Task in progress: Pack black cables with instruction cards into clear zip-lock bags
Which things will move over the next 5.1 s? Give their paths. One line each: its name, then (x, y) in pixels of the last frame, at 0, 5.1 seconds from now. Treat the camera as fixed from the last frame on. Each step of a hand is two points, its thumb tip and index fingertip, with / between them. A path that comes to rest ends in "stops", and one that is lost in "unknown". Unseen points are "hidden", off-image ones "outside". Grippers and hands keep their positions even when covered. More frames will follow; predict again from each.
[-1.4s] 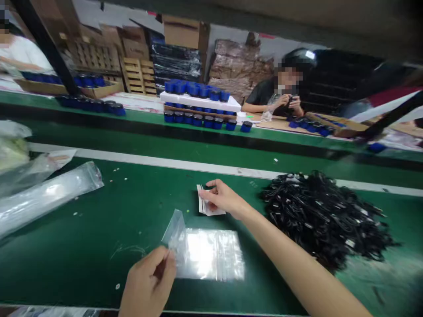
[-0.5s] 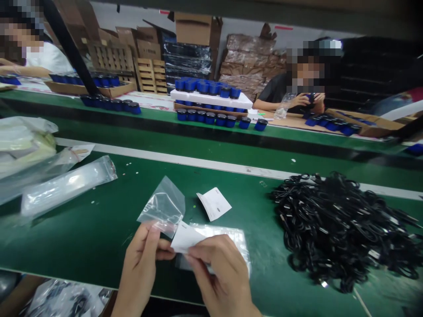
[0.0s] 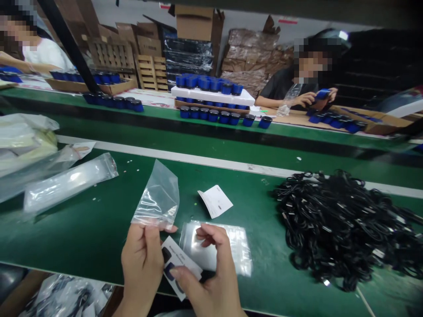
right hand: (179, 264)/(199, 228) (303, 171)/(303, 173)

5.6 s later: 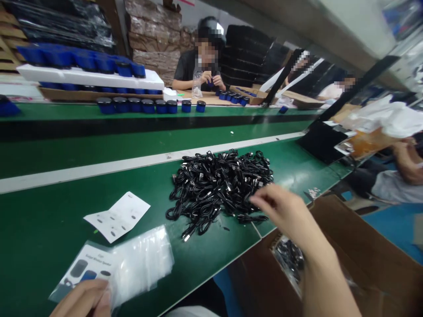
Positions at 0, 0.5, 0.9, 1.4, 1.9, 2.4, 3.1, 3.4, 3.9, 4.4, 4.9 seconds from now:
clear zip-lock bag: hidden hidden (76, 284) (74, 283) (71, 298) (82, 309) outside outside outside outside outside
printed instruction card: hidden hidden (73, 281) (70, 280) (62, 296) (74, 314) outside outside outside outside outside
coiled black cable: (256, 203) (222, 235) (133, 277) (122, 276) (92, 295) (90, 308) outside outside outside outside outside
right hand: (251, 192)/(253, 194) (218, 242)/(210, 227) (150, 281)/(146, 278) (133, 284)/(140, 281) (127, 290)/(116, 298) (110, 299)/(100, 315) outside/(116, 306) (125, 282)/(130, 294) (121, 281)/(125, 294) outside/(121, 312) (105, 301)/(116, 313)

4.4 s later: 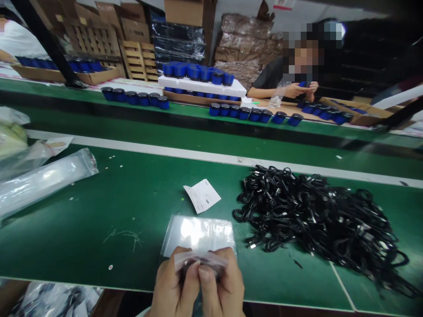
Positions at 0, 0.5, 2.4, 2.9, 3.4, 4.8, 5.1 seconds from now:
clear zip-lock bag: (200, 266) (196, 282) outside hidden hidden hidden hidden
printed instruction card: (191, 285) (195, 289) outside hidden hidden hidden hidden
coiled black cable: (197, 267) (195, 277) outside hidden hidden hidden hidden
left hand: (196, 262)/(204, 261) (190, 256)/(198, 261) (69, 311)/outside (154, 302)/(158, 287) (182, 252)/(191, 256) unknown
right hand: (202, 267)/(203, 269) (207, 253)/(208, 268) (202, 270)/(196, 271) (210, 264)/(199, 252) (222, 259)/(215, 259) (191, 274)/(207, 264) (191, 272)/(196, 264)

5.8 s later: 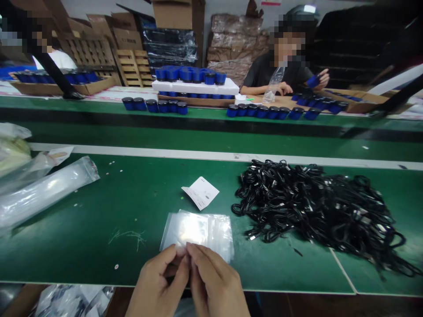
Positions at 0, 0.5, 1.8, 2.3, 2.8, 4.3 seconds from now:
clear zip-lock bag: (188, 234) (187, 236) (171, 227) (168, 219) (173, 219) (169, 218)
left hand: (189, 255)/(193, 263) (184, 258)/(184, 279) (163, 239)/(168, 261) (166, 237)/(170, 254) (166, 237)/(170, 258) (163, 235)/(169, 252)
right hand: (196, 269)/(185, 246) (196, 260)/(190, 273) (195, 199)/(201, 211) (194, 201)/(196, 209) (190, 182)/(197, 170) (205, 176)/(206, 185)

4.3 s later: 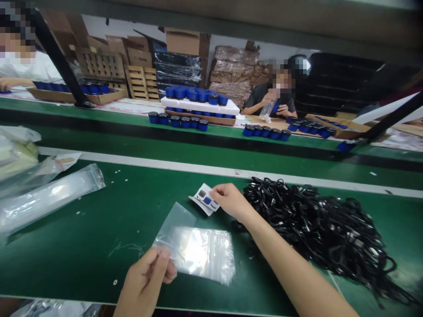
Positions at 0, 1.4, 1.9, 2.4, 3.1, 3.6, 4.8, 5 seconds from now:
clear zip-lock bag: (174, 231) (179, 240) (174, 240) (184, 241) (183, 240) (182, 237) (200, 281) (195, 285)
printed instruction card: (206, 199) (195, 270) (180, 247) (184, 240) (181, 238) (178, 235) (193, 285) (191, 292)
coiled black cable: hidden hidden hidden hidden (259, 229) (220, 255) (196, 277) (192, 276)
left hand: (169, 249)/(173, 268) (179, 255)/(177, 280) (184, 265)/(188, 271) (198, 266)/(197, 279) (196, 251)/(189, 272) (197, 251)/(194, 269) (207, 284)/(199, 249) (204, 280)/(190, 293)
right hand: (210, 190)/(210, 199) (200, 268)/(196, 279) (202, 271)/(193, 282) (222, 269)/(211, 245) (271, 229)/(270, 223) (237, 265)/(231, 260) (215, 269)/(208, 290) (218, 283)/(206, 276)

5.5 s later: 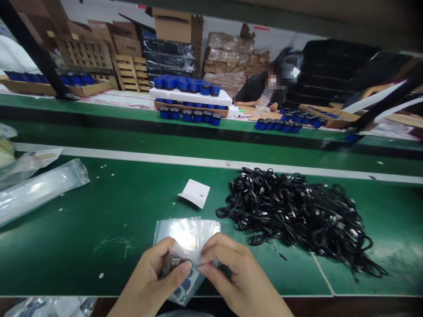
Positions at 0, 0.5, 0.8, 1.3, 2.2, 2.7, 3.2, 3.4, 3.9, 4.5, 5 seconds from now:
clear zip-lock bag: (183, 277) (190, 270) (190, 267) (194, 262) (188, 260) (188, 258) (185, 282) (183, 281) outside hidden hidden
printed instruction card: (183, 283) (190, 275) (190, 271) (194, 266) (188, 281) (185, 285) (183, 289) (182, 287) outside hidden hidden
coiled black cable: (180, 271) (186, 268) (186, 266) (191, 262) (188, 269) (186, 273) (183, 278) (183, 274) outside hidden hidden
clear zip-lock bag: hidden hidden hidden hidden hidden hidden hidden hidden (182, 240) (183, 247) (162, 251)
left hand: (192, 259)/(188, 263) (182, 248)/(181, 266) (181, 246)/(183, 264) (179, 245)/(181, 254) (176, 249)/(177, 254) (184, 248)/(190, 259) (184, 254)/(184, 269) (182, 253)/(184, 266) (121, 310)/outside outside/(99, 316) (166, 255)/(179, 252)
right hand: (202, 267)/(200, 276) (210, 250)/(214, 232) (205, 247)/(206, 259) (209, 246)/(208, 256) (193, 256)/(191, 256) (196, 249)/(190, 255) (192, 257)/(197, 276) (194, 256)/(198, 274) (175, 287)/(176, 255) (197, 265)/(189, 260) (202, 261)/(206, 246)

